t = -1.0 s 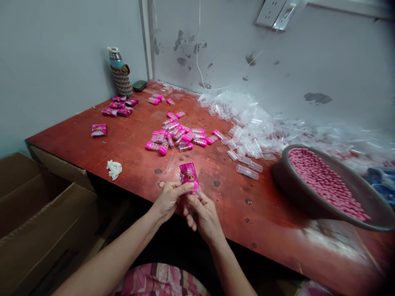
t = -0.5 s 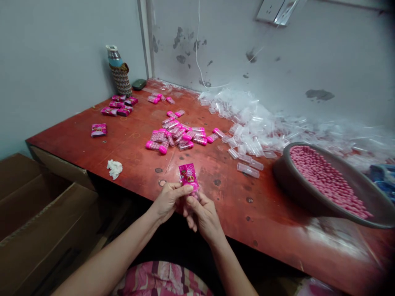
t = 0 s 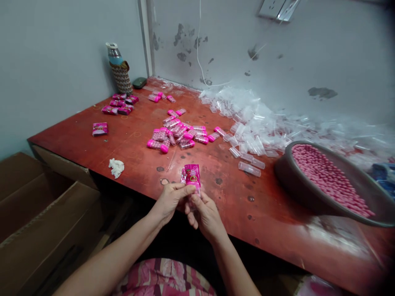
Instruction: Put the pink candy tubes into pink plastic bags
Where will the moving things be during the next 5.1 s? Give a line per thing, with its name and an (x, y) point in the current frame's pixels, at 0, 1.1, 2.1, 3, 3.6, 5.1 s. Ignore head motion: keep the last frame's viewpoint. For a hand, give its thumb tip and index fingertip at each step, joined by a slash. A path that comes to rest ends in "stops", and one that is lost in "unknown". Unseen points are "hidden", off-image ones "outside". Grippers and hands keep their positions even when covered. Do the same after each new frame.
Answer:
pink plastic bag: (193, 177) (184, 178) hidden hidden hidden hidden
pink plastic bag: hidden (190, 178) (190, 178) (181, 178) (178, 172) (187, 168)
pink-capped candy tube: (187, 144) (187, 144) (187, 144) (187, 144) (198, 151) (197, 184)
left hand: (194, 188)/(196, 197) (185, 187)/(187, 196) (186, 184)/(187, 171) (182, 178)/(184, 181) (180, 173)/(179, 172) (187, 167)/(187, 171)
right hand: (192, 194)/(189, 199) (193, 200)/(189, 201) (208, 190)/(207, 190) (189, 158)/(189, 158) (195, 158)/(193, 156) (195, 189)/(193, 194)

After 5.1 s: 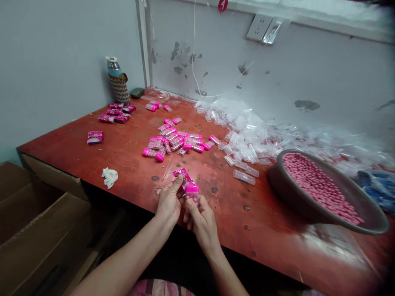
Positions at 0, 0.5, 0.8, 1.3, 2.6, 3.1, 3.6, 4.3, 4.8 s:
pink plastic bag: (182, 178) (190, 177) (191, 176) (200, 179) hidden hidden hidden hidden hidden
pink-capped candy tube: (192, 194) (197, 192) (198, 194) (202, 197) hidden hidden hidden hidden hidden
pink plastic bag: hidden hidden hidden (186, 185) (186, 185) (187, 180) (162, 188) (140, 184) (191, 198)
pink-capped candy tube: (157, 155) (157, 155) (157, 155) (157, 155) (157, 155) (157, 155) (157, 155) (175, 158) (202, 180)
left hand: (182, 176)/(182, 181) (189, 179)/(190, 185) (195, 182)/(193, 191) (201, 189)/(200, 194) (160, 186)/(158, 174) (184, 192)/(187, 179) (165, 191)/(168, 195) (147, 187)/(149, 190) (188, 195)/(188, 202)
right hand: (190, 199)/(188, 204) (193, 198)/(191, 203) (192, 200)/(192, 203) (198, 199)/(197, 205) (207, 192)/(205, 197) (193, 184)/(196, 178) (172, 161)/(166, 156) (175, 161)/(176, 157) (196, 193)/(196, 182)

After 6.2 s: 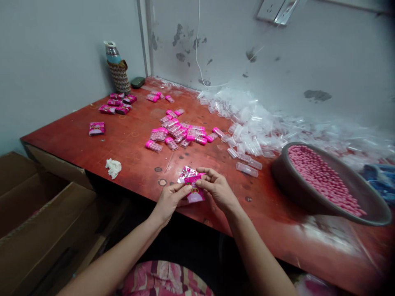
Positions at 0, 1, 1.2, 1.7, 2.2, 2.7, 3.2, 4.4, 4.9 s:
pink plastic bag: (194, 188) (180, 177) (181, 175) (185, 173) (191, 170) (197, 172) stops
pink-capped candy tube: (204, 177) (194, 193) (197, 191) (195, 191) (196, 191) stops
left hand: (192, 188)/(196, 188) (181, 175)/(181, 176) (180, 175)/(181, 174) (186, 173)/(186, 176) (197, 177)/(196, 183) (202, 182)/(202, 186) (200, 184)/(203, 190) (191, 186)/(195, 188) (191, 188)/(194, 189)
right hand: (197, 181)/(197, 171) (197, 201)/(199, 204) (199, 200)/(200, 202) (197, 198)/(198, 201) (198, 197)/(201, 201) (200, 195)/(204, 197) (200, 196)/(203, 197) (203, 194)/(203, 199) (202, 198)/(203, 202)

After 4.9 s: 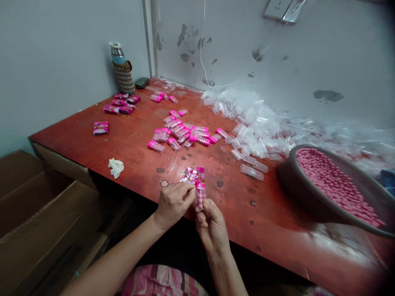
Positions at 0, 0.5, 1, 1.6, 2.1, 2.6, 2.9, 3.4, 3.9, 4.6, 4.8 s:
pink plastic bag: (201, 177) (207, 176) (198, 178) (192, 179) (189, 184) hidden hidden hidden hidden hidden hidden
pink plastic bag: (189, 176) (189, 176) (189, 176) (189, 176) (189, 176) (189, 176) (189, 176) (198, 176) (169, 170) (157, 165) (166, 169)
pink-capped candy tube: (173, 144) (173, 144) (173, 144) (173, 144) (173, 144) (173, 144) (173, 144) (173, 144) (173, 144) (183, 183) (184, 186)
left hand: (192, 190)/(196, 192) (200, 213)/(202, 213) (195, 183)/(200, 191) (197, 186)/(198, 193) (194, 190)/(194, 198) unknown
right hand: (204, 201)/(205, 205) (207, 198)/(207, 203) (203, 200)/(204, 202) (200, 201)/(202, 203) (196, 204)/(197, 199) (199, 194)/(199, 195) (207, 190)/(205, 192) (200, 173)/(202, 168) (177, 148)/(180, 152) (185, 187)/(183, 192) (186, 188)/(183, 194)

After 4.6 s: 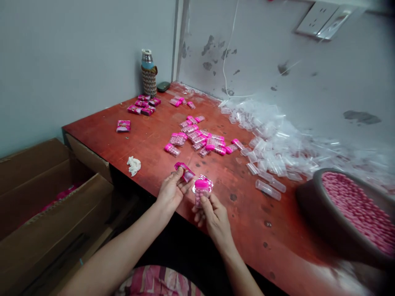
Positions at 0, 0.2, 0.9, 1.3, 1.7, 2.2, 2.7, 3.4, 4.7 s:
pink plastic bag: (184, 172) (195, 178) (217, 182) (221, 185) (222, 187) (212, 194) (80, 186) hidden hidden
pink-capped candy tube: (201, 192) (202, 195) (209, 196) (210, 196) (209, 202) (205, 205) hidden hidden hidden
pink plastic bag: (210, 187) (210, 187) (210, 187) (210, 187) (210, 187) (210, 187) (210, 187) (215, 189) (193, 173)
left hand: (182, 169)/(182, 170) (191, 173)/(190, 175) (210, 183)/(207, 190) (213, 188)/(210, 195) (214, 192)/(211, 201) (209, 200)/(208, 206) (166, 172)/(167, 162) (209, 191)/(210, 179) (192, 172)/(192, 172)
right hand: (203, 197)/(199, 201) (204, 198)/(199, 204) (208, 201)/(203, 205) (210, 200)/(204, 202) (213, 200)/(206, 205) (209, 202)/(209, 202) (224, 197)/(219, 199) (219, 186)/(223, 180) (236, 156)/(236, 157)

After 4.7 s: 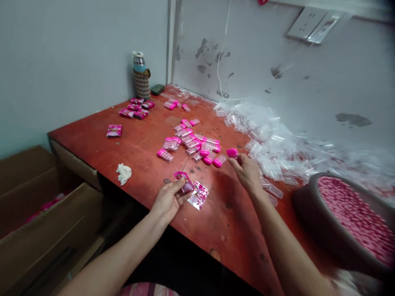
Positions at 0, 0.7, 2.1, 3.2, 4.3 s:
pink plastic bag: (185, 183) (203, 201) (225, 229) hidden (218, 228)
pink-capped candy tube: (233, 155) (210, 223) (222, 245) hidden (219, 247)
left hand: (183, 181)/(184, 181) (205, 199)/(204, 201) (218, 228)/(219, 235) (218, 235)/(213, 236) (214, 224)/(217, 231)
right hand: (230, 161)/(230, 162) (207, 221)/(203, 222) (215, 236)/(210, 237) (191, 243)/(202, 226) (216, 237)/(214, 233)

